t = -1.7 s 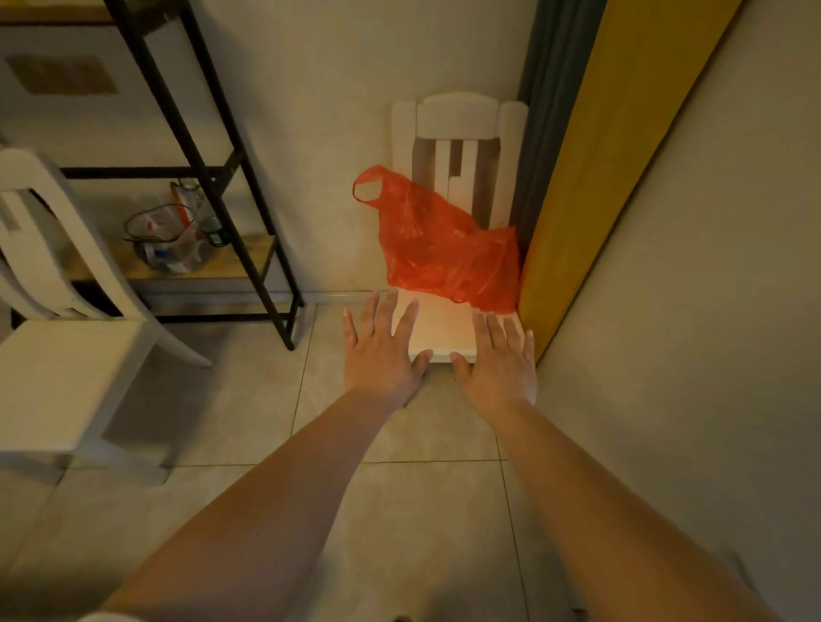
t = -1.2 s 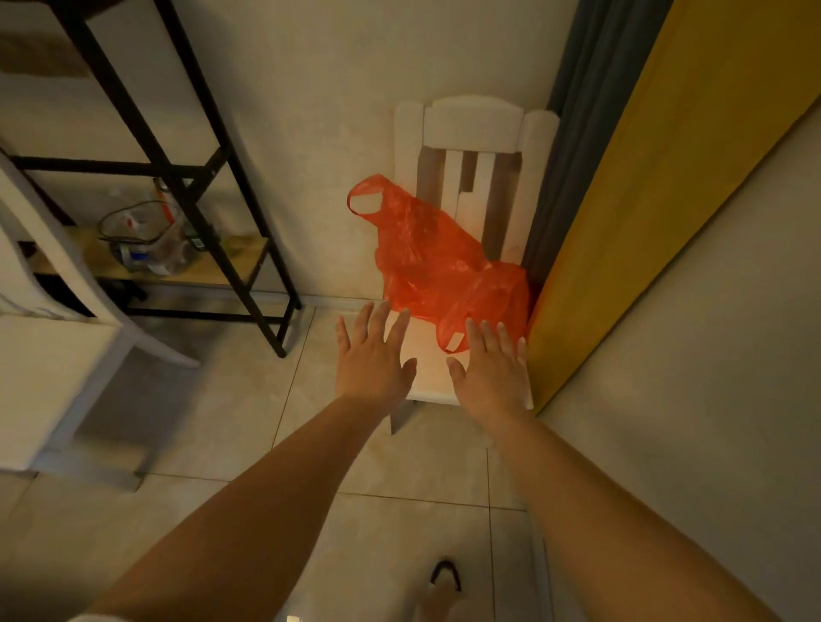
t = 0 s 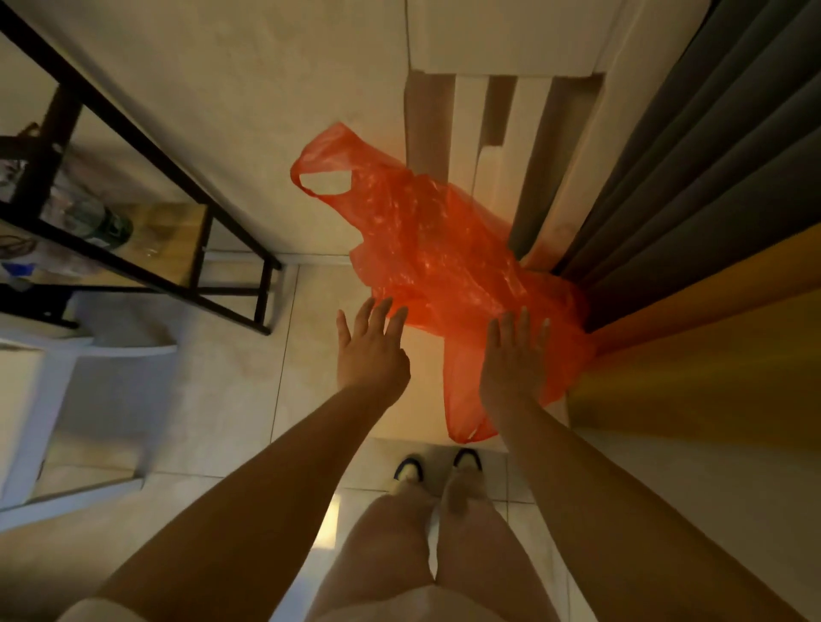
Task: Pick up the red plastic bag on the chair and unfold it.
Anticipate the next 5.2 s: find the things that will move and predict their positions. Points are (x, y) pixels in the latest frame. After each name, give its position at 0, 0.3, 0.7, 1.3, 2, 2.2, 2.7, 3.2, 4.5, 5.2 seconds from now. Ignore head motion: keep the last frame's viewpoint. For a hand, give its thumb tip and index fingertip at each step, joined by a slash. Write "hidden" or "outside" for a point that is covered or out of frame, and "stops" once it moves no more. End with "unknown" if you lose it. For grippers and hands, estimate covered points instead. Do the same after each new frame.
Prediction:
red plastic bag: (449, 276) (459, 274) (487, 299) (472, 380) (450, 619) outside outside outside outside outside
left hand: (401, 340)/(403, 295) (424, 322)/(426, 284) (476, 270)/(492, 211) (537, 353)/(544, 339) outside outside outside unknown
right hand: (484, 361)/(497, 309) (525, 308)/(523, 304) (609, 308)/(605, 306) (559, 430)/(625, 378) outside outside unknown

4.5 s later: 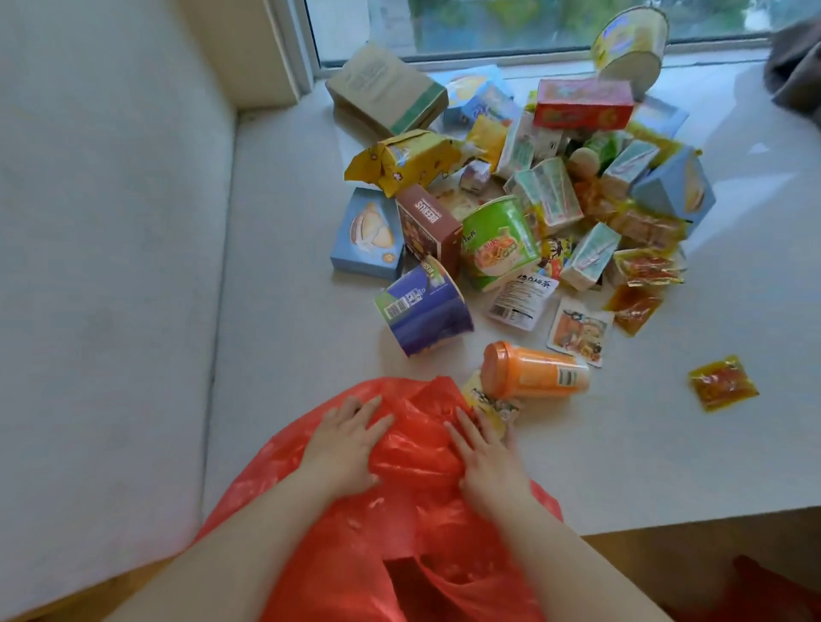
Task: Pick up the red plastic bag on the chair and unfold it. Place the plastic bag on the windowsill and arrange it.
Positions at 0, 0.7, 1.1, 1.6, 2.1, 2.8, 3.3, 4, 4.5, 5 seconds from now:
red plastic bag: (400, 513) (472, 466) (484, 465) (392, 467) (389, 451) (375, 450) (373, 470) (332, 468) stops
orange drink cup: (534, 372) (585, 324) (619, 320) (597, 349) (597, 349) (597, 349) (597, 349) (590, 344) (620, 328) (618, 307)
yellow snack packet: (493, 404) (493, 404) (493, 404) (493, 404) (493, 404) (493, 404) (493, 404) (532, 393) (527, 350) (528, 295)
white printed sachet: (522, 298) (522, 298) (522, 298) (522, 298) (522, 298) (522, 298) (522, 298) (522, 298) (522, 298) (538, 319)
blue instant noodle cup: (425, 308) (418, 289) (426, 297) stops
left hand: (381, 473)/(394, 407) (432, 356)/(449, 319) (506, 435)/(534, 395) (312, 387)/(301, 360) (360, 449)/(370, 442) (280, 355)/(297, 340) (276, 449)/(311, 416) (546, 379)/(513, 338) (548, 336)/(540, 336) (558, 288)/(546, 286)
right hand: (463, 458)/(448, 413) (575, 369)/(557, 341) (577, 348)/(561, 337) (517, 455)/(510, 442) (468, 366)/(486, 329) (463, 401)/(473, 382) (438, 452)/(428, 394) (586, 363)/(609, 322) (599, 328)/(633, 325) (595, 298)/(612, 306)

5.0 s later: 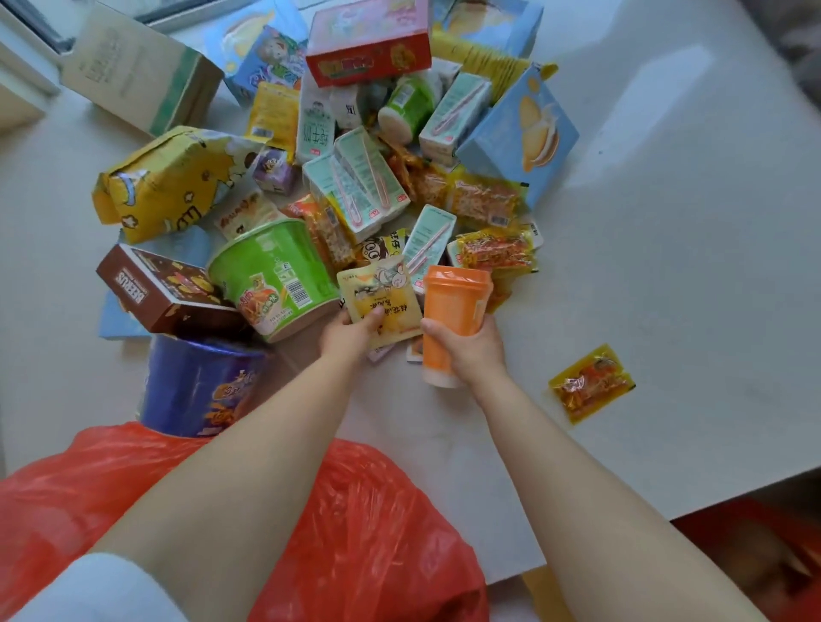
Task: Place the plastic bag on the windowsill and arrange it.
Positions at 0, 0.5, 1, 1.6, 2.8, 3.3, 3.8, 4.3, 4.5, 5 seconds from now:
orange drink cup: (454, 321) (557, 322) (532, 247) (541, 246) (239, 561) (256, 517) (251, 465) (254, 398) (234, 416) (248, 420)
yellow snack packet: (381, 303) (409, 342) (479, 331) (459, 339) (216, 540) (237, 480) stops
white printed sachet: (380, 344) (368, 332) (456, 298) (432, 308) (209, 502) (222, 440) stops
white and orange snack packet: (417, 349) (510, 317) (490, 262) (497, 260) hidden hidden hidden (225, 455) (197, 474) (214, 475)
blue instant noodle cup: (201, 385) (201, 385) (201, 385) (201, 385) (201, 385) (201, 385) (201, 385) (201, 385) (201, 385) (189, 324)
green instant noodle cup: (273, 278) (273, 278) (273, 278) (273, 278) (273, 278) (273, 278) (273, 278) (273, 278) (273, 278) (255, 238)
left hand: (383, 309)/(375, 306) (408, 347)/(348, 326) (471, 312)/(444, 306) (453, 324)/(442, 322) (137, 589)/(127, 582) (164, 543)/(113, 469) (187, 478)/(186, 430) (143, 383)/(150, 379) (161, 375)/(142, 318) (183, 365)/(196, 282)
right hand: (419, 320)/(461, 310) (522, 313)/(557, 305) (501, 241)/(519, 251) (515, 234)/(528, 245) outside/(239, 537) (257, 580)/(238, 490) (220, 518)/(259, 440) (223, 447)/(263, 376) (206, 450)/(260, 403) (269, 305)/(222, 216)

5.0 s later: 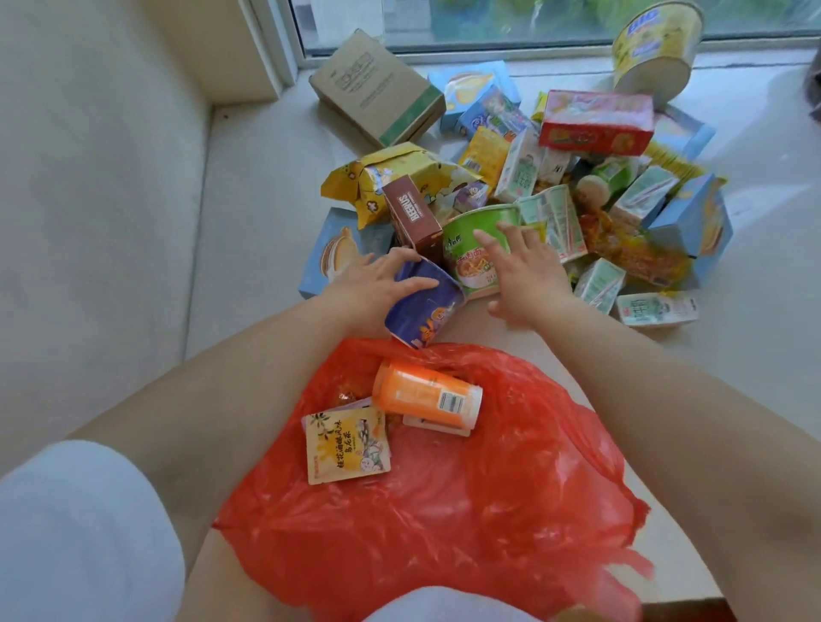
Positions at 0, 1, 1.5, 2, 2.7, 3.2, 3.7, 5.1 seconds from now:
red plastic bag: (436, 487) (436, 487) (436, 487) (436, 487) (428, 457) (438, 481) (432, 482) (435, 463)
blue instant noodle cup: (422, 303) (415, 299) (345, 432) (302, 589) outside outside outside (251, 451)
green instant noodle cup: (484, 249) (484, 232) (487, 326) (451, 476) (452, 497) (424, 486) (409, 533) (386, 547)
left hand: (405, 334)/(439, 271) (418, 341)/(425, 263) (381, 443)/(308, 338) (333, 539)/(290, 421) (394, 537)/(401, 499) outside outside (224, 498)/(218, 461)
right hand: (487, 305)/(478, 226) (485, 280)/(495, 184) (479, 387)/(530, 282) (448, 561)/(462, 444) (457, 574)/(446, 465) (429, 611)/(431, 474) outside/(369, 571) (318, 404)/(333, 433)

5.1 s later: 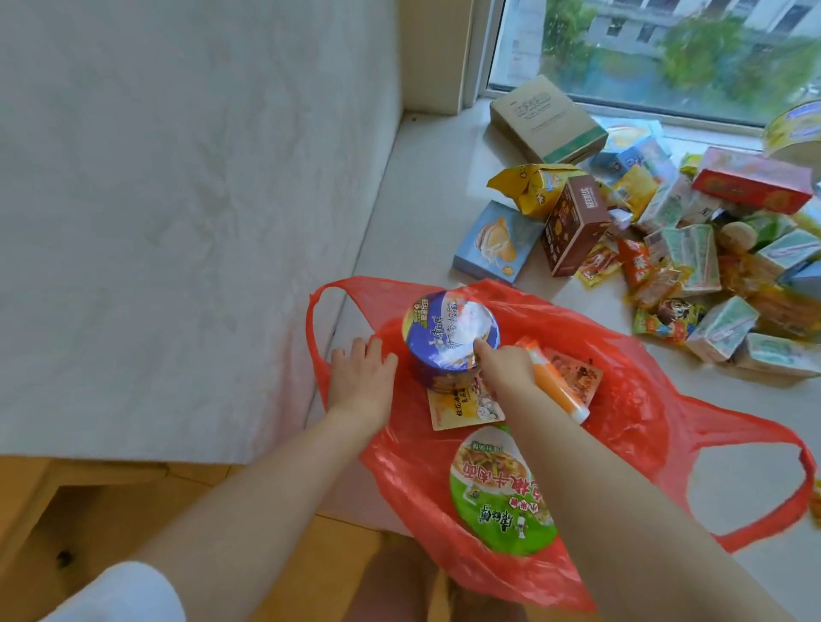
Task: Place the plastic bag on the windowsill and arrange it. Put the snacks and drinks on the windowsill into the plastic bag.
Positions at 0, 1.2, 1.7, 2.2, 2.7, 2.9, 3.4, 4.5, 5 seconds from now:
red plastic bag: (539, 436) (532, 426) (525, 414) (520, 419) (468, 380) stops
blue instant noodle cup: (450, 337) (453, 349) (458, 331) (459, 300) stops
colorful cartoon snack packet: (667, 319) (667, 319) (667, 319) (667, 319) (667, 319) (667, 319) (653, 316) (633, 277) (627, 282)
bunch of small orange snack packets: (599, 262) (599, 262) (599, 262) (599, 262) (599, 262) (599, 262) (599, 262) (584, 256) (579, 235)
left hand: (385, 388)/(385, 358) (437, 291)/(435, 260) (394, 269)/(409, 240) (506, 297)/(512, 252) (626, 309)/(638, 273) (659, 308)/(647, 277) (650, 280)/(639, 262) (594, 264)/(573, 246) (591, 242)/(566, 216)
right hand: (475, 337)/(479, 366) (494, 359)/(502, 381) (487, 338)/(494, 358) (587, 370)/(596, 343) (692, 349)/(696, 327) (707, 341)/(705, 323) (656, 316)/(671, 301) (630, 253)/(624, 209) (635, 256)/(625, 253)

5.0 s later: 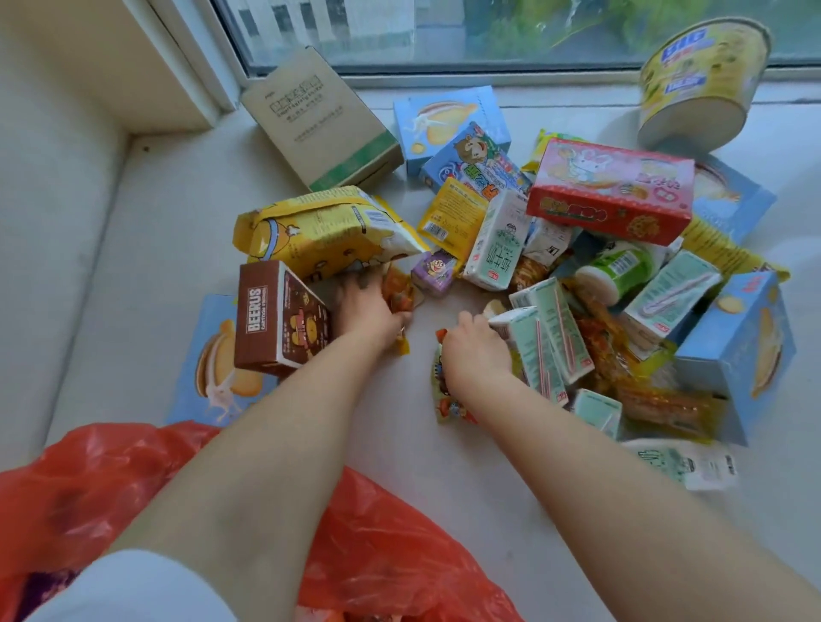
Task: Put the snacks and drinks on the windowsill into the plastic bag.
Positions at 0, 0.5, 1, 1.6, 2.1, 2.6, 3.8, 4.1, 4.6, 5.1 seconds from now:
colorful cartoon snack packet: (449, 385) (454, 449) (448, 465) (560, 515) (676, 491) (657, 474) outside outside outside outside
bunch of small orange snack packets: (396, 298) (408, 329) (409, 366) (532, 351) (678, 363) (652, 347) outside outside outside outside
left hand: (409, 310)/(375, 272) (414, 354)/(388, 297) (409, 387)/(383, 338) (567, 380)/(508, 350) (669, 380)/(649, 356) (645, 358)/(617, 345) outside outside outside outside
right hand: (456, 341)/(451, 327) (456, 440)/(430, 394) (443, 478)/(446, 424) (530, 502)/(566, 462) (640, 482)/(673, 445) (620, 471)/(651, 442) outside outside outside outside

